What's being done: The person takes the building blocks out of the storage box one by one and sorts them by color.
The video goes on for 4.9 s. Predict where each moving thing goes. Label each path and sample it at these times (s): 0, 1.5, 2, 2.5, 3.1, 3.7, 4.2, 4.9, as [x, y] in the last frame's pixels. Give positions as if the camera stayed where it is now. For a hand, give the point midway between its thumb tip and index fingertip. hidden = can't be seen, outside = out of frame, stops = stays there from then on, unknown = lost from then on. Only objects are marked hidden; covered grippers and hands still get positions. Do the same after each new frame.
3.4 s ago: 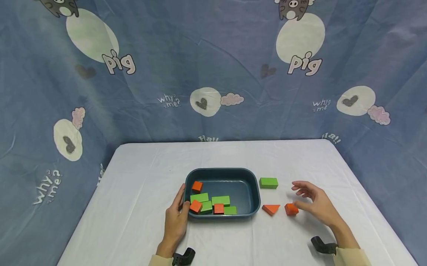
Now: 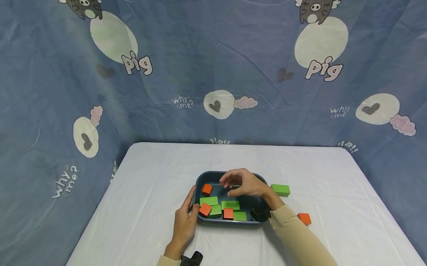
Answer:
orange cube block: [228, 214] [229, 214] [229, 214] [228, 209] [237, 189] [259, 181] [277, 180] [302, 187]
right hand: [218, 188] [223, 214] [223, 214] [222, 208] [232, 190] [252, 182] [268, 180] [293, 187]

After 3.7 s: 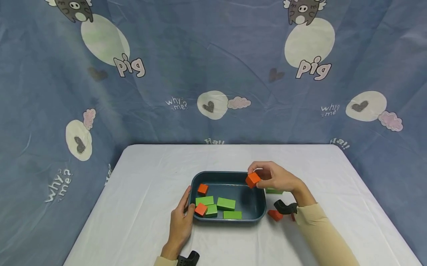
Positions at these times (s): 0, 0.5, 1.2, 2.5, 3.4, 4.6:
orange cube block: [252, 180] [270, 178] [295, 184] [322, 207] [319, 213] [317, 214]
right hand: [245, 181] [261, 178] [286, 184] [311, 207] [309, 211] [298, 189]

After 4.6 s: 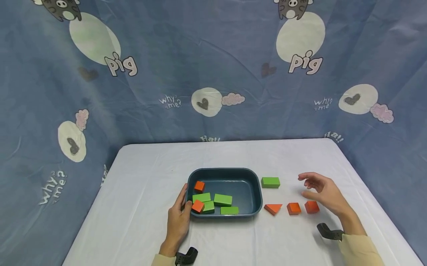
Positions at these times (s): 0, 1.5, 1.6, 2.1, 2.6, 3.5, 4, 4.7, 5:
right hand: [293, 184] [243, 164] [239, 163] [224, 164] [209, 169] [192, 189] [189, 201] [192, 208] [192, 206]

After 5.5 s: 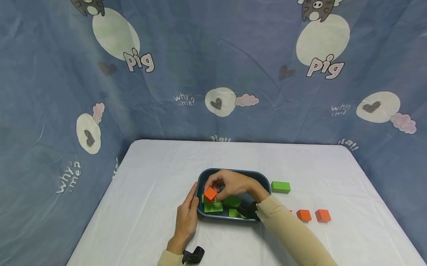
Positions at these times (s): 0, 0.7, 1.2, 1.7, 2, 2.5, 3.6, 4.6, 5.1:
orange cube block: [210, 195] [232, 176] [260, 173] [283, 172] [298, 173] [322, 180] [349, 208] [347, 214] [345, 216]
right hand: [204, 196] [225, 178] [253, 174] [275, 173] [289, 174] [313, 179] [339, 208] [336, 212] [334, 199]

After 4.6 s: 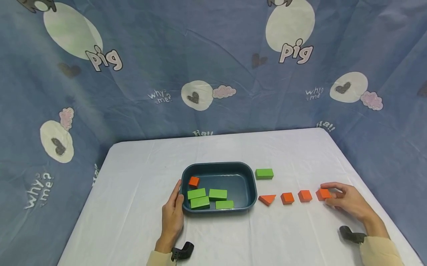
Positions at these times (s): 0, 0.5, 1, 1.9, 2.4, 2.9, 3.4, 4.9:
right hand: [314, 193] [312, 181] [298, 169] [260, 151] [239, 146] [218, 150] [203, 157] [185, 178]

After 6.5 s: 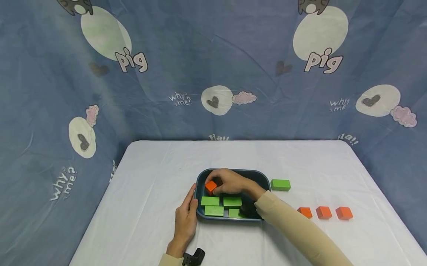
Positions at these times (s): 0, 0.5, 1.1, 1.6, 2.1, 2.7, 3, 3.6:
orange cube block: [211, 187] [220, 178] [244, 167] [269, 166] [298, 170] [330, 178] [346, 187] [366, 204]
right hand: [203, 189] [213, 179] [236, 169] [260, 168] [287, 170] [320, 178] [335, 188] [353, 203]

